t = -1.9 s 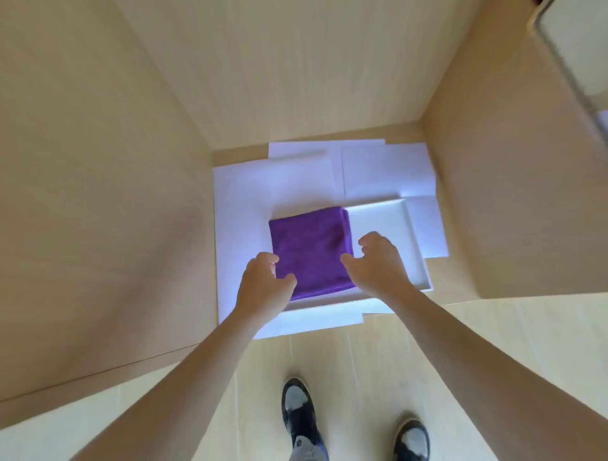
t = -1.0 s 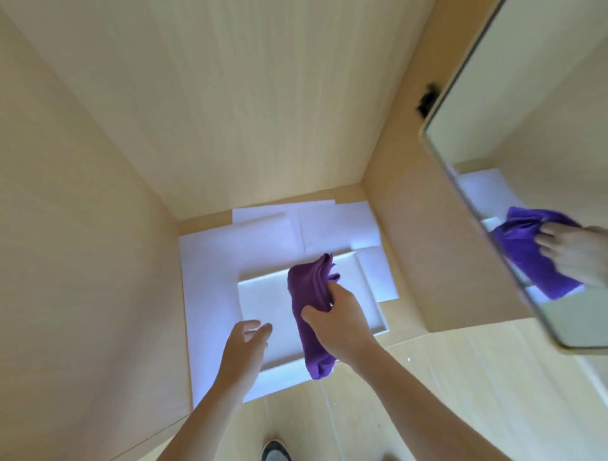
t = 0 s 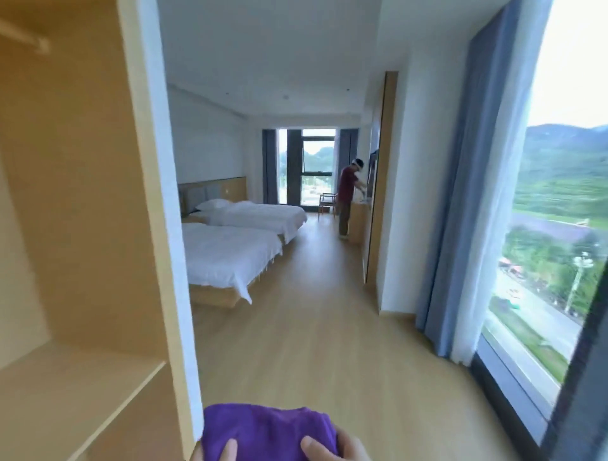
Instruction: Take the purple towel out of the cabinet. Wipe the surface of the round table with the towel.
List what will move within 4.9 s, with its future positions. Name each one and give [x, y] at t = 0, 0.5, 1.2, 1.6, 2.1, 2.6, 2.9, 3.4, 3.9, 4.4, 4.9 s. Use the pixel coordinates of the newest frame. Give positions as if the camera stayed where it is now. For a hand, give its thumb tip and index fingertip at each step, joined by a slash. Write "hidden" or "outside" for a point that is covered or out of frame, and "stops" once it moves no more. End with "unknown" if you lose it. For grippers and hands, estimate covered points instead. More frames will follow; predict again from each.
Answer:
purple towel: [268, 439] [275, 313] [273, 237] [227, 225] [179, 217] [149, 217] [138, 219] [127, 222] [149, 215] [157, 212] [126, 223]
left hand: [211, 454]/[217, 440] [257, 292]/[261, 293] [259, 227]/[260, 230] [213, 218]/[215, 220] [165, 211]/[165, 213] [137, 212]/[134, 215] [127, 219]/[124, 222] [116, 224]/[115, 226] [151, 210]/[145, 212] [150, 210]/[152, 208] [110, 217]/[110, 217]
right hand: [294, 448]/[302, 430] [299, 304]/[295, 307] [282, 231]/[282, 233] [234, 218]/[238, 219] [186, 211]/[189, 211] [154, 208]/[154, 209] [140, 209]/[139, 208] [126, 209]/[128, 213] [145, 211]/[144, 212] [150, 205]/[152, 207] [129, 220]/[128, 220]

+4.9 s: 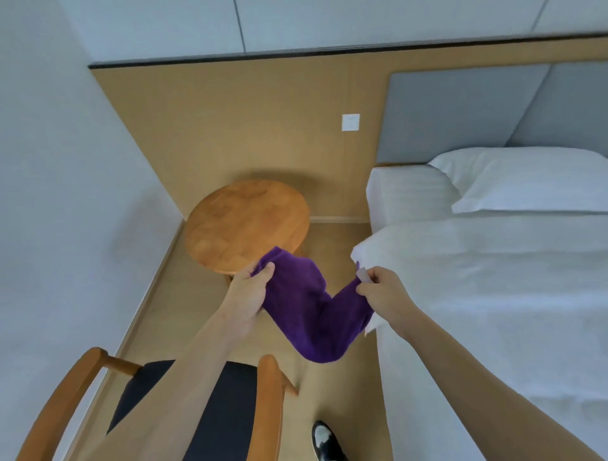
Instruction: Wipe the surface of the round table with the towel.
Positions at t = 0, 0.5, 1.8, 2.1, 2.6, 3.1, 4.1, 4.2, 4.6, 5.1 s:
purple towel: [315, 318] [272, 211] [250, 197] [256, 216] [264, 217] [276, 206] [285, 196] [278, 192] [278, 200] [259, 198]
left hand: [272, 265]/[281, 261] [253, 178]/[261, 172] [234, 204]/[234, 202] [252, 228]/[241, 227] [264, 222]/[254, 225] [273, 215]/[247, 206] [265, 213]/[242, 199] [266, 214]/[242, 198] [266, 214]/[243, 200] [248, 213]/[233, 202]
right hand: [363, 289]/[359, 291] [302, 198]/[299, 196] [275, 195]/[273, 198] [270, 211]/[266, 210] [264, 221]/[260, 212] [265, 208]/[261, 197] [279, 200]/[268, 192] [268, 195]/[261, 187] [269, 208]/[259, 202] [245, 201]/[238, 196]

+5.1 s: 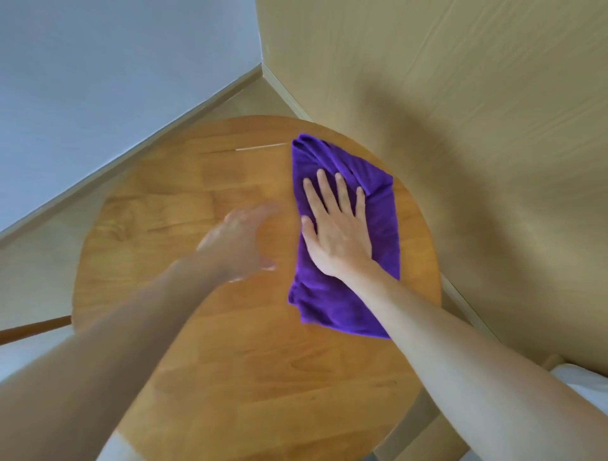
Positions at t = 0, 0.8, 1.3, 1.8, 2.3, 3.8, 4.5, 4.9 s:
purple towel: [344, 238] [298, 219] [255, 196] [242, 210] [200, 225] [159, 342] [167, 367] [182, 403]
left hand: [278, 270]/[280, 199] [250, 271]/[227, 189] [242, 272]/[214, 195] [162, 289]/[99, 229] [144, 302]/[91, 237] [116, 373]/[91, 336] [112, 385]/[93, 352] [105, 406]/[111, 363]
right hand: [309, 218]/[312, 183] [266, 214]/[251, 176] [217, 185]/[205, 153] [203, 177]/[216, 141] [154, 213]/[148, 177] [110, 362]/[79, 331] [131, 380]/[99, 348] [152, 420]/[118, 383]

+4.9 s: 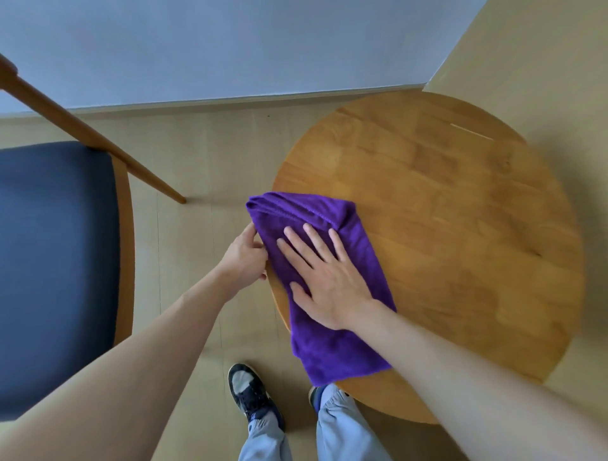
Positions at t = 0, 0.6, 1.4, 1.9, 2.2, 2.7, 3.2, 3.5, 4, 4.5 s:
purple towel: [325, 283] [315, 285] [315, 294] [346, 317] [337, 297] [359, 304] [334, 281] [347, 294] [352, 298] [368, 317]
left hand: [260, 253]/[275, 225] [253, 256]/[271, 240] [265, 259]/[276, 236] [278, 265]/[266, 232] [289, 287]/[262, 241] [286, 277]/[257, 234] [269, 235]/[254, 211] [261, 236]/[267, 239] [258, 239]/[267, 249] [259, 239]/[263, 252]
right hand: [294, 283]/[284, 240] [283, 287]/[277, 243] [284, 287]/[284, 243] [320, 318]/[323, 273] [301, 295]/[318, 253] [323, 296]/[342, 256] [298, 292]/[310, 251] [307, 309]/[318, 267] [319, 321]/[328, 277] [338, 349]/[342, 299]

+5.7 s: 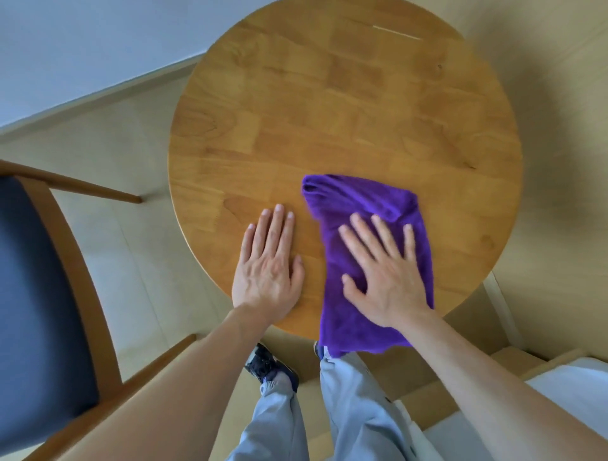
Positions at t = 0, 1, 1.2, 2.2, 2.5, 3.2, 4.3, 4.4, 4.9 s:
purple towel: [372, 261] [385, 257] [419, 255] [430, 260] [446, 253] [459, 230] [459, 213] [453, 213] [465, 203]
left hand: [295, 255]/[284, 213] [295, 259]/[289, 213] [298, 260]/[307, 217] [321, 254]/[313, 209] [321, 253]/[311, 209] [371, 234]/[378, 190] stops
right hand: [348, 276]/[349, 226] [361, 288]/[357, 238] [392, 259]/[414, 216] [404, 291]/[408, 240] [419, 250]/[448, 213] [435, 218]/[465, 182] [434, 208]/[462, 170] [412, 217]/[436, 175] [428, 186]/[465, 150]

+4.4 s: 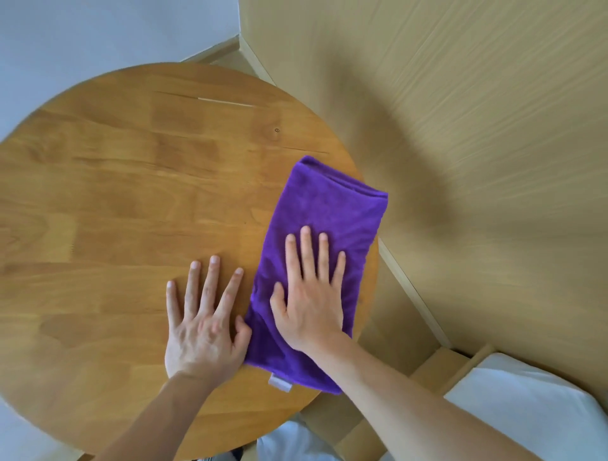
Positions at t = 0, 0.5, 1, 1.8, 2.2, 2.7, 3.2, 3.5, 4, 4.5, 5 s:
purple towel: [317, 274] [322, 265] [336, 230] [314, 219] [309, 236] [290, 256] [274, 249] [277, 261] [318, 191] [297, 198] [278, 204]
left hand: [235, 318]/[234, 268] [234, 318]/[234, 268] [236, 317]/[235, 266] [235, 317]/[233, 268] [236, 316]/[234, 266] [238, 318]/[235, 268] [238, 319]/[234, 270] [229, 287]/[226, 264] [238, 233]/[230, 197] [235, 232]/[224, 201] [235, 233]/[222, 200]
right hand: [279, 285]/[294, 238] [284, 254]/[313, 211] [315, 216]/[337, 176] [282, 224]/[304, 181] [285, 237]/[293, 190] [281, 274]/[266, 222] [256, 279]/[251, 220] [270, 284]/[249, 232] [301, 173]/[319, 133] [285, 196]/[286, 148] [278, 215]/[252, 178]

